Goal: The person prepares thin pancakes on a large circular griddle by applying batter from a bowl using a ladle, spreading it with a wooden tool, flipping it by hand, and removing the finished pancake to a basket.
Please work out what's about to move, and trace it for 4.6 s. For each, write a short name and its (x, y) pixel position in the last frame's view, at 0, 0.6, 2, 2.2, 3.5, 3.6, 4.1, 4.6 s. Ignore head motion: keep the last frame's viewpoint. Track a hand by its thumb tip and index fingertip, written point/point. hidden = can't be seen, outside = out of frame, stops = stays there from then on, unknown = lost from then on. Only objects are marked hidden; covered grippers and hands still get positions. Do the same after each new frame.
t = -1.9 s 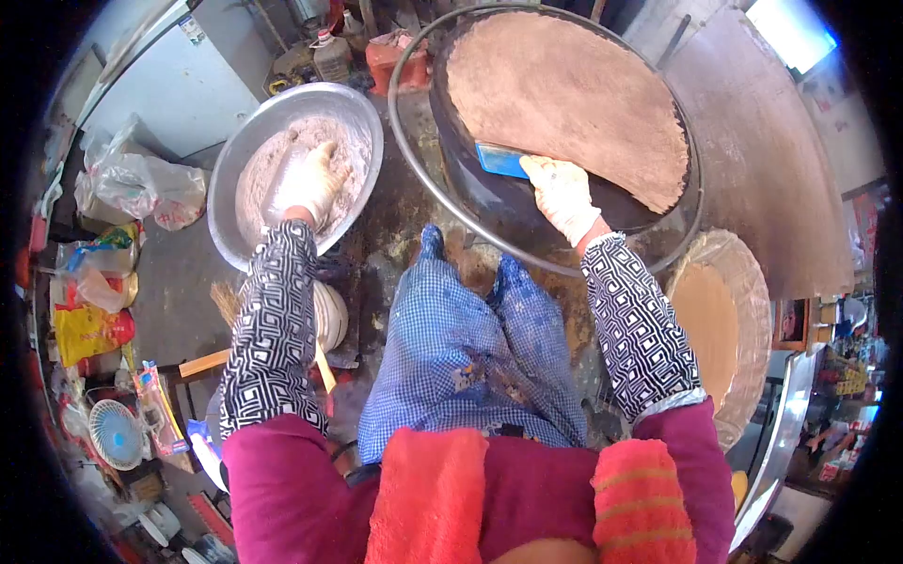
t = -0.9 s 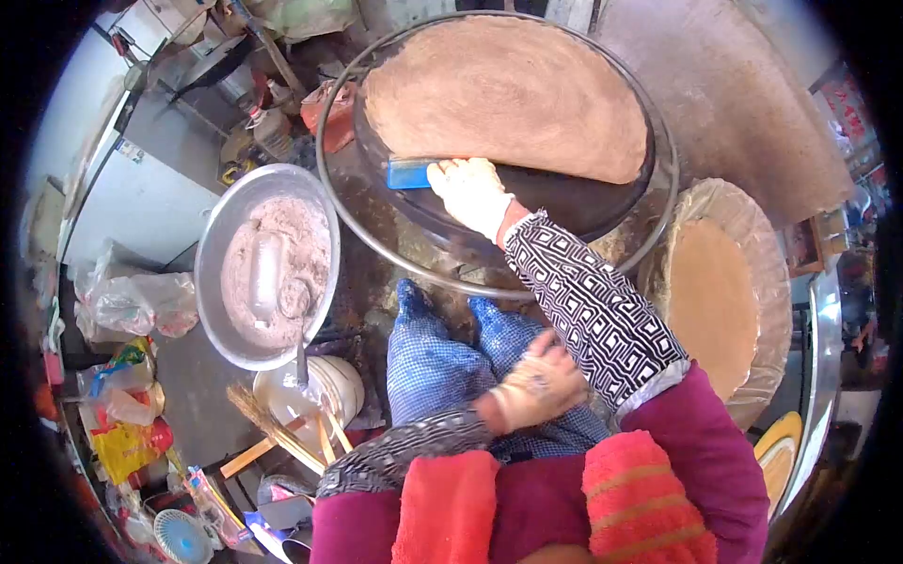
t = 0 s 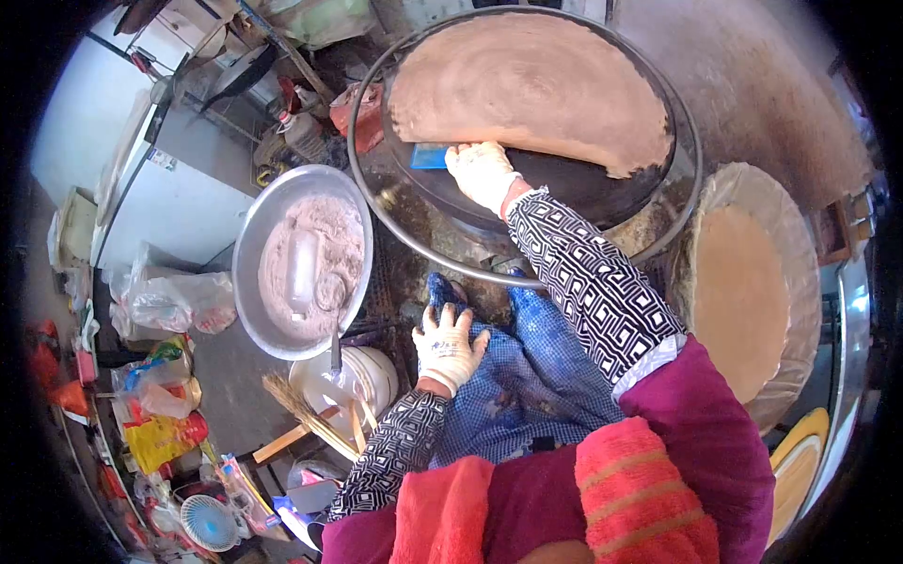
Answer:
blue scraper: (433, 157) (455, 152) (547, 250) (534, 252) (654, 448) (652, 464) (692, 457) (687, 464)
large thin pancake: (529, 87) (552, 108) (546, 140) (545, 140) (543, 132) stops
round black griddle with metal ring: (528, 118) (528, 118) (528, 118) (528, 118) (528, 118) (528, 118) (528, 118) (532, 137)
left hand: (485, 336)/(468, 312) (495, 344)/(479, 323) (497, 349)/(482, 327) (499, 346)/(485, 325) (504, 360)/(491, 335) (506, 361)/(493, 337) (507, 357)/(495, 331) (453, 282)/(438, 254)
right hand: (463, 167)/(458, 152) (467, 156)/(468, 154) (569, 246)/(560, 228) (555, 241)/(542, 224) (645, 448)/(648, 440) (641, 472)/(644, 465) (672, 454)/(684, 457) (642, 382)/(646, 374)

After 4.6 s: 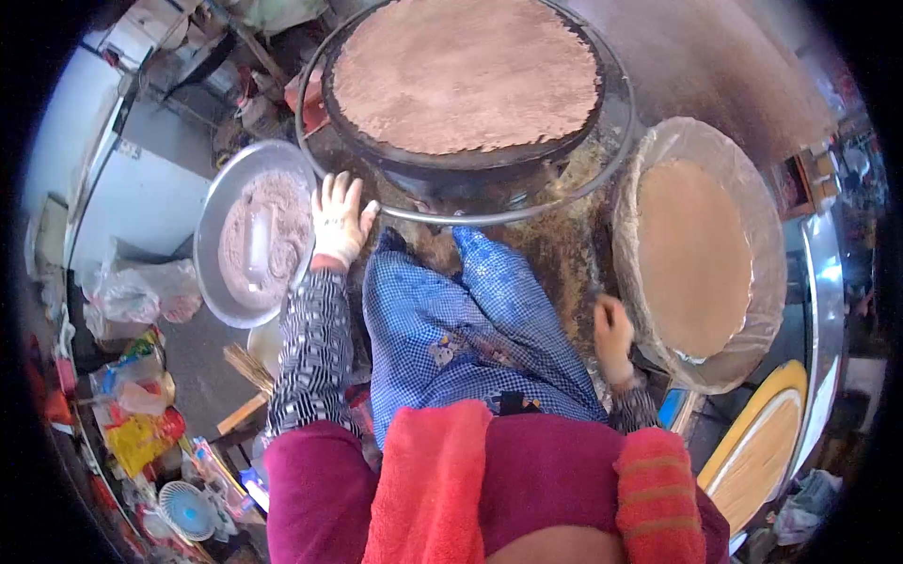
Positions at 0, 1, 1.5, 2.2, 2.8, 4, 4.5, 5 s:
large thin pancake: (463, 73) (461, 71) (458, 71) (463, 66) (699, 191) (688, 239) stops
left hand: (373, 206)/(357, 178) (404, 213)/(409, 206) (427, 217)/(425, 214) (410, 210)/(412, 209) (373, 205)/(371, 201) (447, 228)/(438, 226) (451, 367)/(429, 359) (359, 446)/(343, 425)
right hand: (598, 309)/(601, 300) (562, 90)/(561, 98) (560, 88)/(566, 90) (560, 76)/(561, 73) (800, 171)/(800, 179) (647, 274)/(655, 280) (500, 254)/(499, 244) (329, 387)/(329, 385)

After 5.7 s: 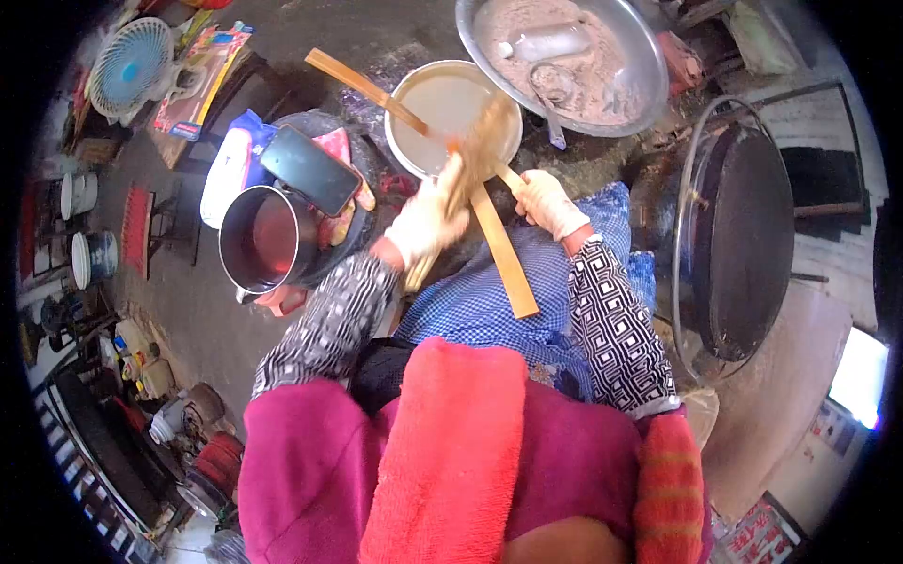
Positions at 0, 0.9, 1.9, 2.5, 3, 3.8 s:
long curved wooden spreader: (504, 171) (558, 214) (521, 202) (531, 191) stops
straw hand brush: (463, 180) (438, 148) (422, 95) (422, 107) stops
left hand: (461, 213)/(454, 151) (439, 186)/(434, 132) (449, 133)/(422, 93) (340, 135)/(276, 129) (345, 139)/(271, 135) (359, 137)/(296, 118)
right hand: (508, 189)/(511, 193) (612, 296)/(607, 284) (552, 273)/(569, 263) (558, 276)/(571, 267) stops

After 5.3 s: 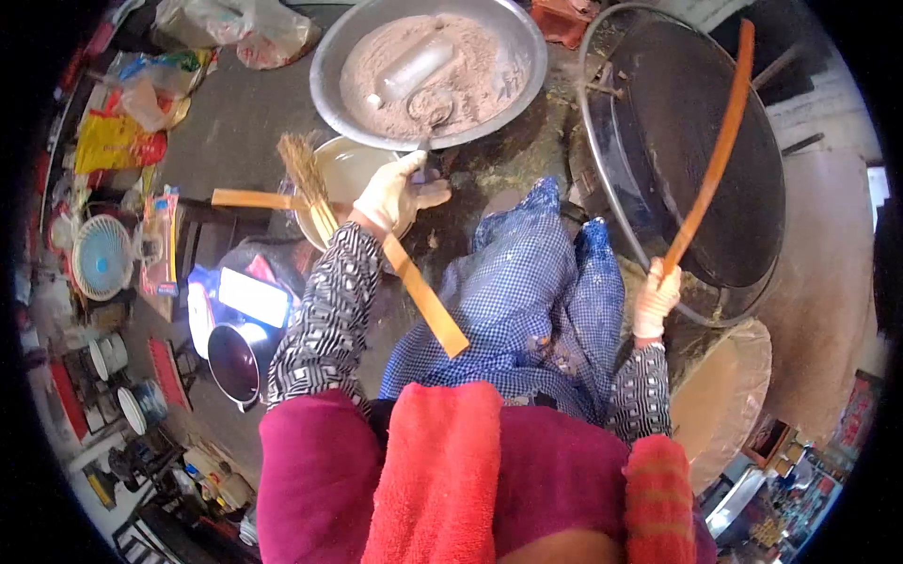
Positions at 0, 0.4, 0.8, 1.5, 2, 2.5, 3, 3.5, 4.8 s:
metal ladle with blue handle: (427, 133) (425, 123) (433, 121) (450, 144) (404, 127) (643, 78) (681, 202) (679, 101) (441, 153)
long curved wooden spreader: (722, 152) (794, 279) (713, 252) (756, 300) (686, 203) (766, 246) (757, 252) (779, 291) (723, 217)
left hand: (421, 152)/(430, 162) (431, 151)/(425, 145) (415, 161)/(420, 139) (426, 171)/(418, 192) (391, 147)/(390, 166) (656, 176)/(637, 129) (614, 209)/(658, 208) (628, 215)/(637, 170) (642, 292)/(654, 264)
right hand: (656, 261)/(660, 265) (702, 322)/(695, 325) (641, 328)/(637, 333) (655, 366)/(652, 361) (625, 325)/(623, 324) (710, 291)/(706, 294) (706, 291)/(704, 295) (735, 308)/(733, 307) (701, 286)/(699, 294)

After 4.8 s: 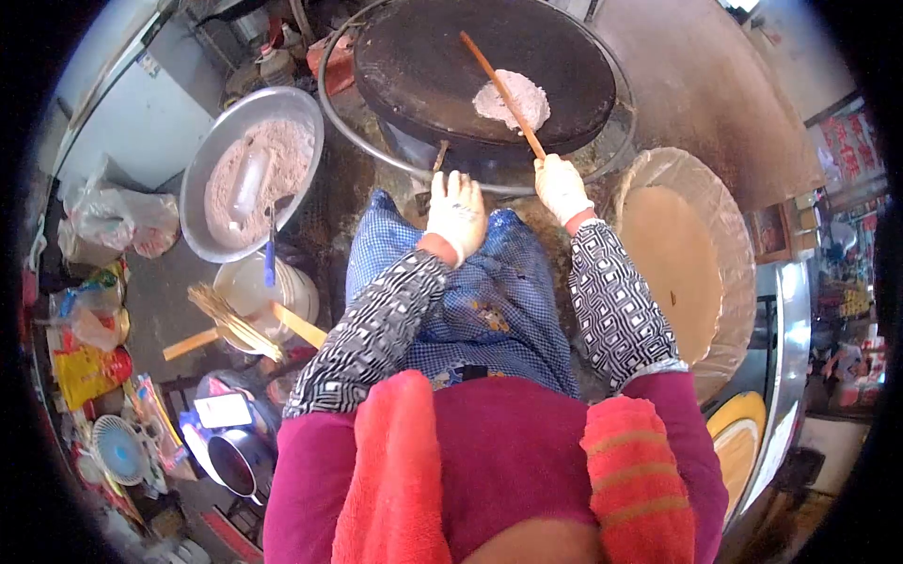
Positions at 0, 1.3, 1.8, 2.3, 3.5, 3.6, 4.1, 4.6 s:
round black griddle with metal ring: (484, 73) (485, 69) (486, 67) (485, 68) (494, 79) (497, 88) (488, 73) (489, 73)
long curved wooden spreader: (504, 94) (501, 110) (564, 100) (550, 115) (511, 113) (552, 102) (515, 101) (547, 97)
left hand: (481, 210)/(471, 181) (479, 209)/(476, 179) (465, 204)/(463, 176) (439, 192)/(432, 166) (444, 196)/(439, 171) (438, 193)/(433, 168) (412, 182)/(407, 164) (458, 202)/(456, 174)
right hand: (536, 161)/(547, 169) (555, 181)/(566, 189) (593, 169)/(601, 175) (588, 182)/(596, 189) (565, 183)/(575, 188) (589, 169)/(598, 179) (574, 165)/(585, 170) (583, 163)/(591, 169)

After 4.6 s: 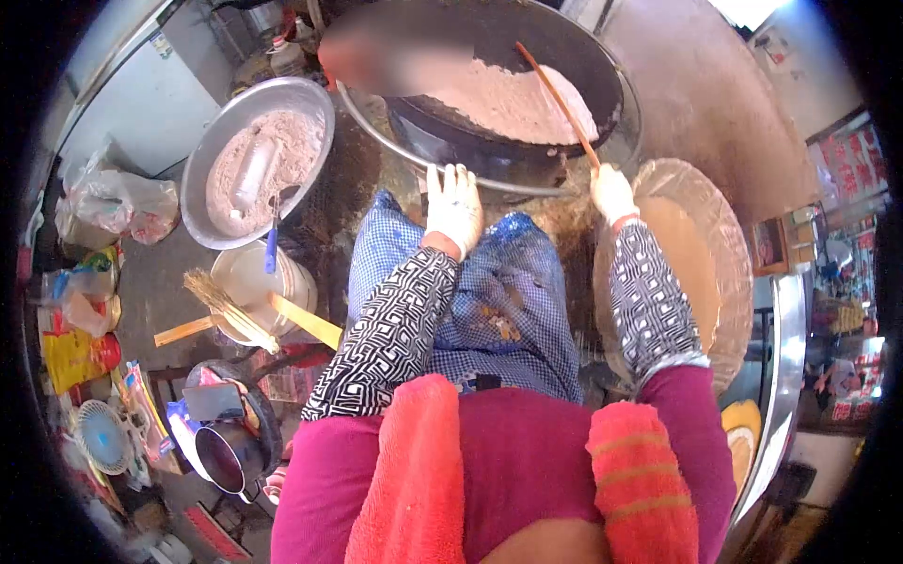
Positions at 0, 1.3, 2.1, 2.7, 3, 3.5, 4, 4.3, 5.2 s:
round black griddle with metal ring: (501, 78) (504, 72) (500, 73) (477, 72) (478, 69) (485, 70) (493, 76) (497, 76) (505, 73)
long curved wooden spreader: (560, 102) (560, 100) (529, 119) (549, 103) (548, 104) (554, 90) (561, 104) (564, 108) (516, 118)
left hand: (469, 198)/(469, 170) (453, 197)/(448, 164) (411, 173)/(403, 145) (455, 199)/(452, 171) (439, 191)/(437, 165) (409, 170)/(406, 158) (466, 201)/(464, 171) (446, 192)/(445, 165) (413, 177)/(400, 147)
right hand: (592, 167)/(599, 174) (589, 164)/(597, 169) (579, 187)/(586, 191) (593, 174)/(603, 178) (591, 174)/(600, 177) (584, 161)/(589, 169) (598, 173)/(608, 177) (600, 176)/(609, 180) (573, 183)/(582, 186)

